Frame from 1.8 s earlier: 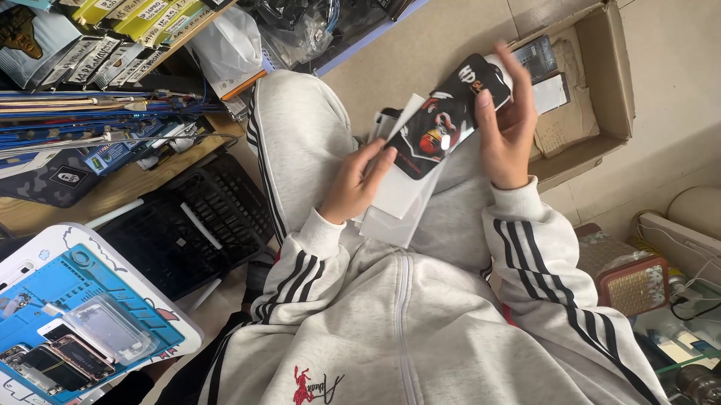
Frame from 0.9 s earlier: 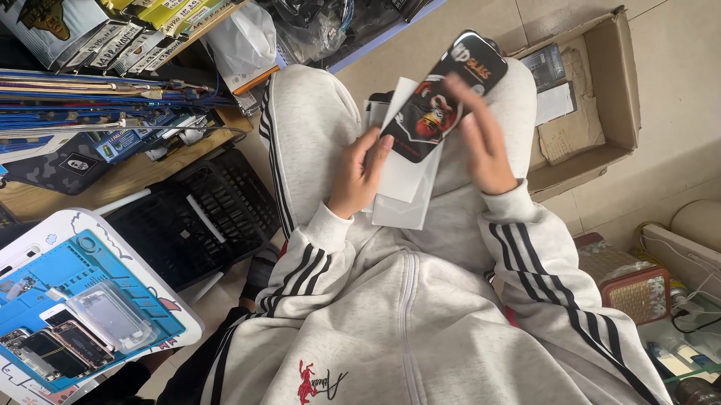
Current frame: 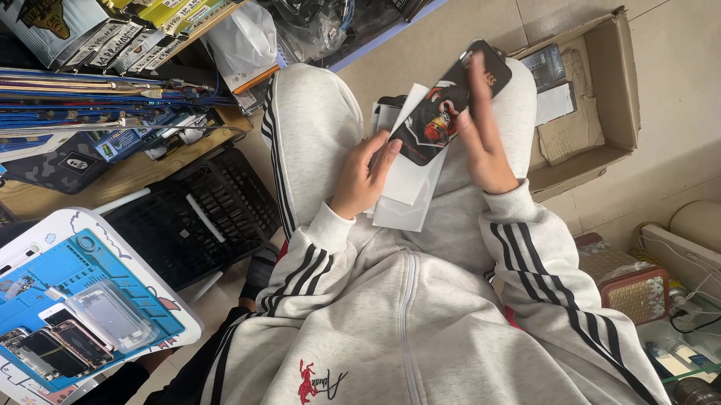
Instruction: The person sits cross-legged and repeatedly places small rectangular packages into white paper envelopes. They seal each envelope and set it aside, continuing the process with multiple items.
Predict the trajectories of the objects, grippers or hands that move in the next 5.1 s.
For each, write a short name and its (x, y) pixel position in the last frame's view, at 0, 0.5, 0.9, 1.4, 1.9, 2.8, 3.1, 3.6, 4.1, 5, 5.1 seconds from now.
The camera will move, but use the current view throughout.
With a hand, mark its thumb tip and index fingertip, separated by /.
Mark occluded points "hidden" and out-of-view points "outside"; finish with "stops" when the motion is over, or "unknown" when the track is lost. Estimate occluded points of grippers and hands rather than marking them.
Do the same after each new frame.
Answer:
black HD Glass screen protector: (449, 104) (452, 104) (448, 99) (454, 111) (436, 85) (434, 81) (449, 100) (430, 80) (447, 99) (451, 106) (447, 100)
stack of sleeved screen protectors: (386, 115) (388, 115) (384, 114) (394, 119) (373, 109) (371, 109) (387, 115) (367, 108) (386, 115) (391, 118) (385, 115)
left hand: (397, 145)/(394, 158) (397, 147)/(404, 143) (395, 146)/(405, 136) (404, 151)/(394, 167) (384, 137)/(395, 133) (383, 137)/(395, 135) (398, 146)/(390, 163) (381, 134)/(381, 152) (397, 144)/(389, 161) (400, 150)/(408, 147) (396, 146)/(404, 146)
right hand: (460, 114)/(474, 63) (460, 114)/(446, 84) (433, 141)/(421, 103) (479, 101)/(482, 57) (414, 150)/(391, 142) (448, 123)/(411, 119) (483, 98)/(501, 45) (430, 135)/(403, 138) (480, 97)/(508, 41) (456, 116)/(472, 59) (432, 139)/(431, 94)

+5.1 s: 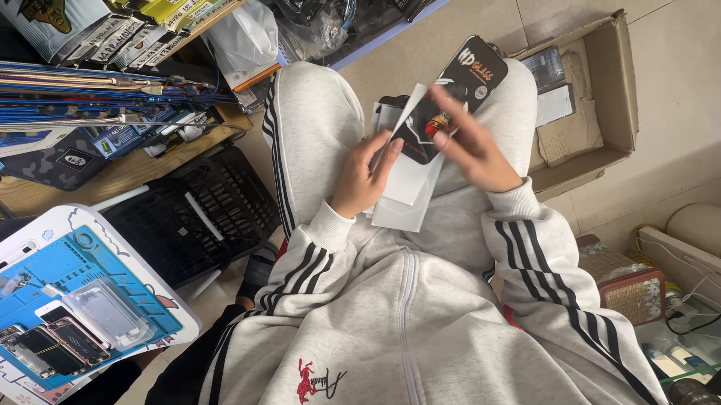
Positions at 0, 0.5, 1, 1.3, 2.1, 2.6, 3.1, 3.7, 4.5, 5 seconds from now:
black HD Glass screen protector: (449, 100) (454, 106) (444, 92) (454, 106) (447, 96) (437, 86) (444, 92) (438, 88) (446, 96) (449, 92)
left hand: (398, 145)/(405, 146) (403, 147)/(390, 166) (393, 140)/(395, 149) (402, 147)/(392, 164) (395, 144)/(404, 139) (385, 140)/(394, 135) (393, 141)/(392, 156) (389, 140)/(387, 152) (395, 142)/(405, 139) (396, 144)/(406, 139)
right hand: (434, 139)/(433, 94) (459, 112)/(470, 63) (420, 153)/(400, 136) (462, 111)/(492, 52) (445, 122)/(479, 56) (427, 152)/(411, 136) (442, 132)/(454, 77) (448, 126)/(440, 96) (419, 153)/(406, 119) (457, 105)/(492, 53)

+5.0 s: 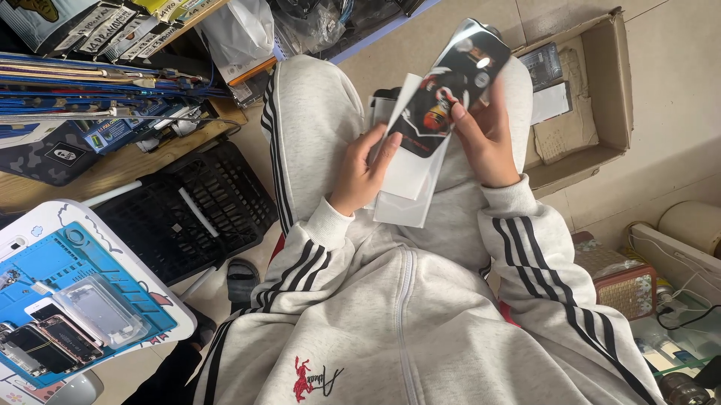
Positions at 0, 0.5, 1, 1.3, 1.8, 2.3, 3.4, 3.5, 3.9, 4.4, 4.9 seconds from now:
black HD Glass screen protector: (448, 89) (434, 120) (501, 74) (489, 78) (453, 99) (434, 110) hidden hidden hidden hidden hidden
white translucent sleeve: (409, 155) (403, 181) (409, 172) (408, 169) (406, 171) (405, 170) (419, 151) (422, 150) (440, 133) (577, 72) (533, 165)
white translucent sleeve: (400, 210) (393, 223) (384, 224) (385, 222) (387, 225) (390, 227) (392, 220) (392, 220) (400, 211) (413, 187) (411, 185)
stack of sleeved screen protectors: (383, 108) (390, 103) (400, 115) (390, 112) (389, 113) (388, 112) (392, 112) (391, 113) (394, 113) (406, 112) (407, 113)
left hand: (395, 141)/(405, 136) (394, 142)/(406, 144) (408, 148)/(395, 163) (402, 142)/(389, 162) (402, 142)/(396, 160) (400, 140)/(387, 163) (388, 131)/(408, 151) (387, 137)/(402, 155) (394, 139)/(406, 147) (403, 140)/(411, 131) (407, 138)/(414, 127)
right hand: (457, 102)/(492, 50) (430, 131)/(427, 139) (504, 85)/(517, 53) (485, 91)/(494, 62) (468, 98)/(483, 56) (454, 104)/(470, 65) (447, 109)/(448, 93) (447, 108)/(451, 87) (460, 103)/(461, 87) (603, 69)/(604, 46) (532, 167)/(539, 169)

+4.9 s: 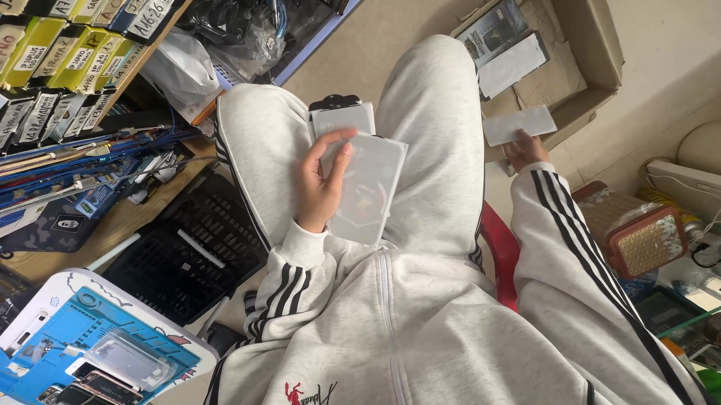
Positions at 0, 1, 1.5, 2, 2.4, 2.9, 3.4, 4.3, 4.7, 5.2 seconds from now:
white translucent sleeve: (365, 189) (361, 188) (351, 181) (362, 157) (361, 160) (362, 163) (363, 165) (352, 175) (336, 180) (321, 176)
black HD Glass screen protector: hidden hidden hidden hidden hidden hidden hidden (373, 109) (364, 94) (381, 93)
stack of sleeved screen protectors: (341, 119) (335, 121) (311, 120) (322, 123) (322, 124) (328, 128) (329, 128) (318, 138) (299, 141) (285, 143)
left hand: (348, 144)/(354, 131) (340, 145)/(349, 136) (320, 142)/(320, 119) (351, 152)/(343, 128) (355, 157)/(347, 137) (359, 160)/(347, 142) (359, 162)/(350, 140) (349, 173)/(340, 151) (325, 174)/(321, 162) (299, 163)/(316, 177)
right hand: (518, 128)/(527, 127) (507, 21)/(503, 18) (368, 132)/(371, 126) (382, 95)/(385, 89) (367, 119)/(368, 104) (376, 115)/(378, 119) (376, 115)/(378, 106) (372, 98)/(376, 96) (377, 81)/(406, 108) (404, 58)/(435, 100)

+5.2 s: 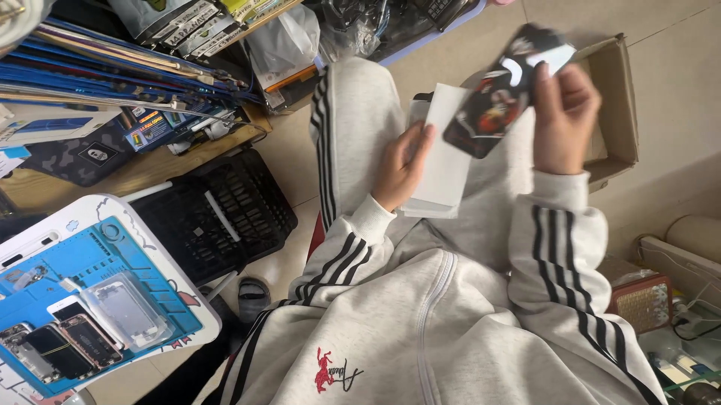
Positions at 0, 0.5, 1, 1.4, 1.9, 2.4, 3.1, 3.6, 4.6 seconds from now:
white translucent sleeve: (443, 147) (430, 155) (439, 165) (432, 157) (442, 163) (439, 170) (432, 159) stops
black HD Glass screen protector: (507, 91) (450, 82) (479, 100) (462, 85) (482, 97) (484, 108) (461, 89) (473, 89) (469, 88)
stack of sleeved screen protectors: (420, 109) (398, 102) (424, 109) (405, 102) (426, 105) (431, 112) (406, 103) (415, 101) (411, 101)
left hand: (430, 129)/(432, 149) (417, 120)/(417, 139) (441, 133)/(445, 135) (424, 125)/(429, 125) (441, 131)/(440, 141) (443, 141)/(444, 143) (422, 127)/(427, 129) (432, 128)/(435, 134) (429, 127)/(435, 133)
right hand: (543, 65)/(559, 107) (460, 116)/(456, 77) (507, 92)/(512, 50) (454, 142)/(436, 121) (479, 112)/(485, 64) (496, 103)/(479, 83) (457, 135)/(438, 125) (489, 104)/(493, 59) (492, 106)/(480, 84)

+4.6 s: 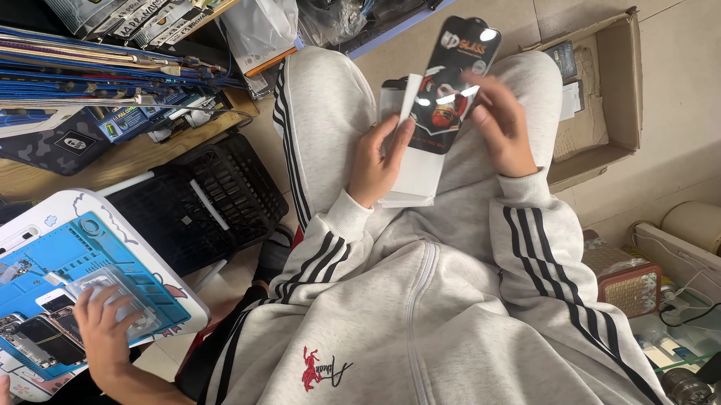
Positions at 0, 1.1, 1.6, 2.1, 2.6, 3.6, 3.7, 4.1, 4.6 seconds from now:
black HD Glass screen protector: (453, 85) (459, 95) (465, 103) (449, 85) (444, 78) (451, 85) (455, 91) (448, 84) (459, 98)
stack of sleeved screen protectors: (391, 99) (400, 103) (406, 106) (390, 99) (384, 98) (390, 99) (395, 102) (388, 100) (400, 106)
left hand: (410, 128)/(417, 133) (418, 131)/(419, 141) (422, 137)/(428, 135) (411, 124)/(420, 120) (405, 122)/(403, 140) (411, 126)/(417, 119) (413, 130)/(411, 145) (407, 123)/(413, 133) (418, 133)/(417, 147)
right hand: (476, 108)/(464, 81) (455, 114)/(453, 69) (484, 98)/(473, 63) (444, 128)/(420, 117) (442, 136)/(422, 119) (456, 119)/(441, 94) (468, 106)/(469, 64) (443, 133)/(426, 109) (466, 106)/(479, 54)

